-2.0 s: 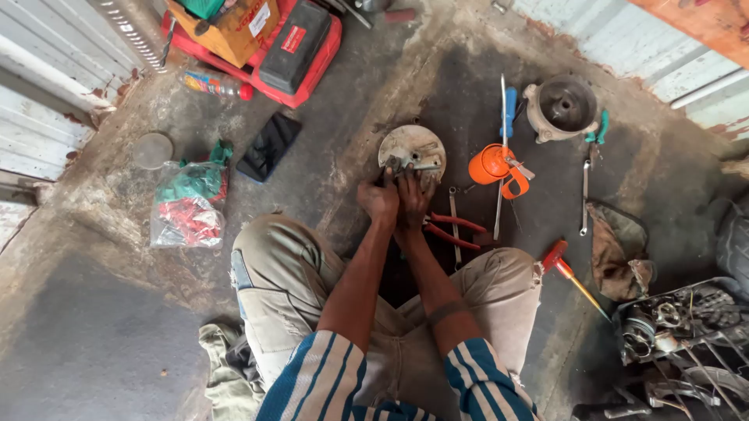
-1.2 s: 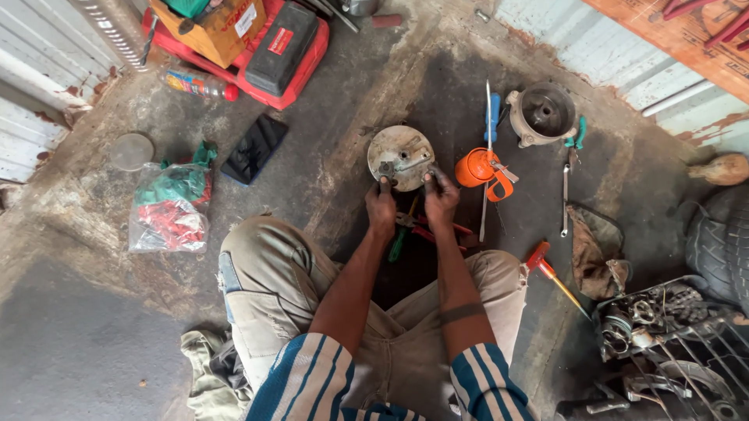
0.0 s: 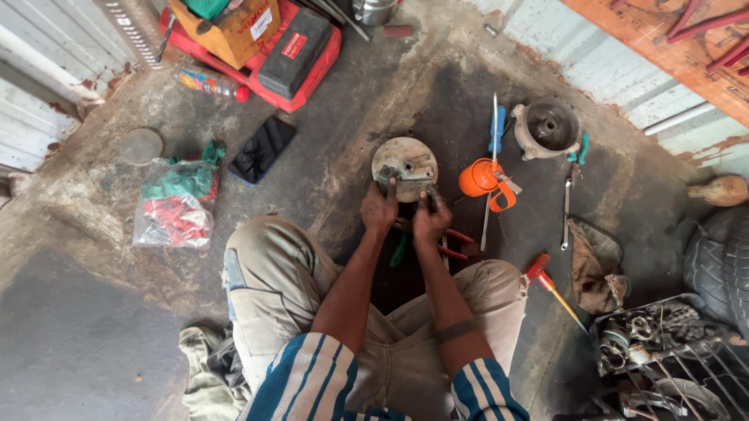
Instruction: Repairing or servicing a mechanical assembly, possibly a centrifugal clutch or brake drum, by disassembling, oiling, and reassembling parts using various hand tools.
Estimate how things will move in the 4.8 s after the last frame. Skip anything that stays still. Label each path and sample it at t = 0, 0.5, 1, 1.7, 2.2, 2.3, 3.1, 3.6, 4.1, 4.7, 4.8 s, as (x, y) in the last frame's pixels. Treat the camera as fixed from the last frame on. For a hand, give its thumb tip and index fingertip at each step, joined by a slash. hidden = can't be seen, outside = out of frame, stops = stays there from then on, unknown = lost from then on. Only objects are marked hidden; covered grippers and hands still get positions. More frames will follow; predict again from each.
round metal brake plate with lever: (405, 167) (403, 169) (404, 170) (406, 171) (407, 170) (407, 170) (415, 176) (415, 174) (422, 168) stops
left hand: (394, 180)/(382, 183) (390, 180)/(387, 188) (388, 177)/(392, 189) (392, 187)/(373, 189) (388, 181)/(379, 182) (395, 195)/(370, 173) (400, 197)/(377, 157) (414, 207)/(388, 148) (388, 157)/(404, 127) (409, 196)/(396, 131) (408, 198)/(395, 134)
right hand: (423, 192)/(429, 184) (423, 193)/(429, 185) (423, 193)/(429, 186) (424, 195)/(430, 187) (419, 200)/(422, 191) (421, 199)/(423, 191) (422, 197)/(417, 197) (416, 167)/(426, 156) (427, 152)/(425, 135) stops

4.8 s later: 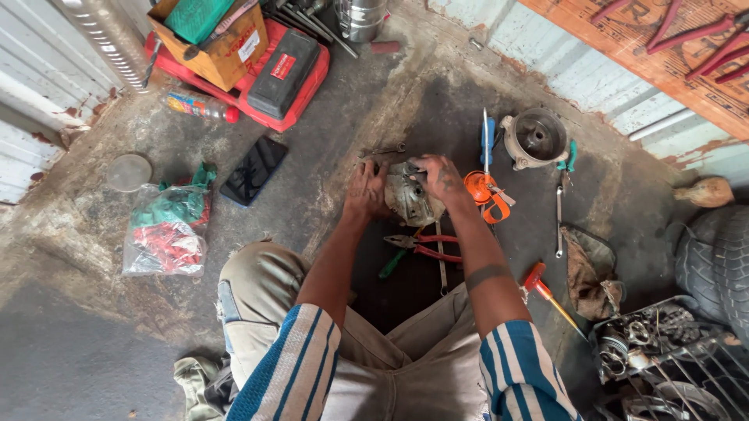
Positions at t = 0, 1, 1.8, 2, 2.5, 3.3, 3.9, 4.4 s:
red-handled pliers: (423, 244) (421, 244) (416, 179) (414, 184) (416, 185) (417, 181) (459, 195) (423, 193)
left hand: (401, 223)/(384, 160) (404, 224)/(387, 161) (401, 213)/(387, 162) (403, 218)/(386, 164) (399, 218)/(386, 168) (385, 190)/(389, 166) (408, 223)/(386, 156) (408, 223)/(386, 156)
right hand: (412, 177)/(410, 157) (433, 261)/(433, 233) (416, 202)/(425, 176) (414, 201)/(421, 178) (419, 203)/(422, 178) (418, 204)/(421, 177) (451, 211)/(465, 190) (418, 224)/(436, 184)

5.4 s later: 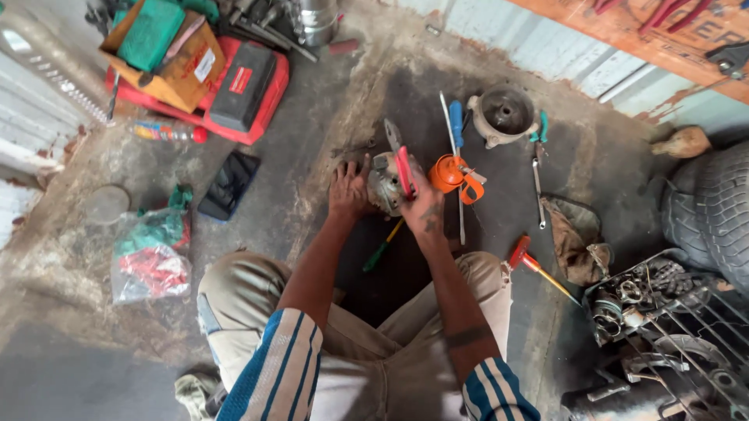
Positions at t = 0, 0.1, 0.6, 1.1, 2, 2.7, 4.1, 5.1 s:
round metal brake plate with lever: (394, 182) (396, 184) (395, 188) (389, 185) (393, 188) (375, 214) (370, 198) (383, 197)
red-handled pliers: (401, 160) (394, 174) (399, 169) (387, 175) (381, 186) (493, 257) (465, 244) (465, 244)
left hand: (381, 208)/(367, 154) (383, 212)/(369, 154) (369, 196)/(368, 157) (382, 217)/(353, 147) (381, 213)/(351, 166) (400, 259)/(361, 232) (359, 210)/(358, 196) (357, 218)/(361, 196)
right hand: (401, 197)/(408, 158) (402, 197)/(403, 159) (406, 199)/(404, 169) (397, 208)/(401, 171) (401, 214)/(389, 181) (478, 273)/(488, 244) (414, 206)/(418, 196) (419, 205)/(417, 197)

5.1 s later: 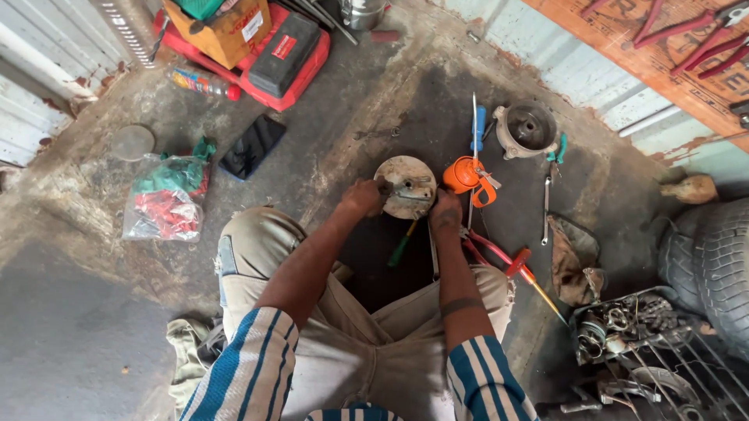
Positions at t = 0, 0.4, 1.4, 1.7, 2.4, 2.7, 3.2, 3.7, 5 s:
left hand: (377, 203)/(384, 183) (393, 184)/(392, 167) (421, 203)/(425, 185) (416, 193)/(422, 180) (376, 175)/(369, 176) (379, 175)/(368, 180) (386, 182)/(378, 176) (383, 182)/(382, 184) (381, 178)/(382, 181)
right hand: (438, 201)/(437, 193) (442, 187)/(453, 182) (430, 192)/(435, 185) (428, 192)/(429, 188) (410, 195)/(415, 185) (410, 194)/(413, 186) (404, 196)/(410, 188) stops

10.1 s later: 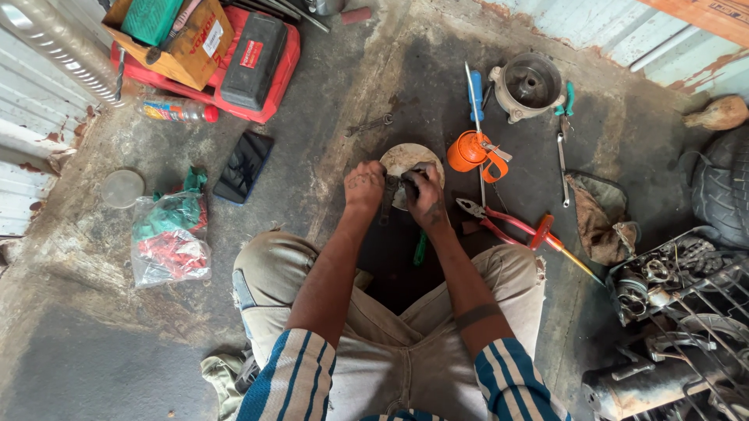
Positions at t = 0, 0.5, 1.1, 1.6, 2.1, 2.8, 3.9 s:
steel ring spanner: hidden hidden hidden hidden hidden (453, 232) (425, 194)
left hand: (374, 172)/(379, 174) (376, 171)/(379, 173) (374, 173)/(379, 175) (375, 174)/(379, 174) (378, 173)/(380, 174) (377, 169)/(378, 170) (367, 128)/(366, 126)
right hand: (406, 186)/(406, 174) (401, 186)/(402, 176) (404, 190)/(402, 176) (403, 185)/(403, 174) (402, 188)/(404, 171) (447, 217)/(459, 210) (430, 175)/(435, 162)

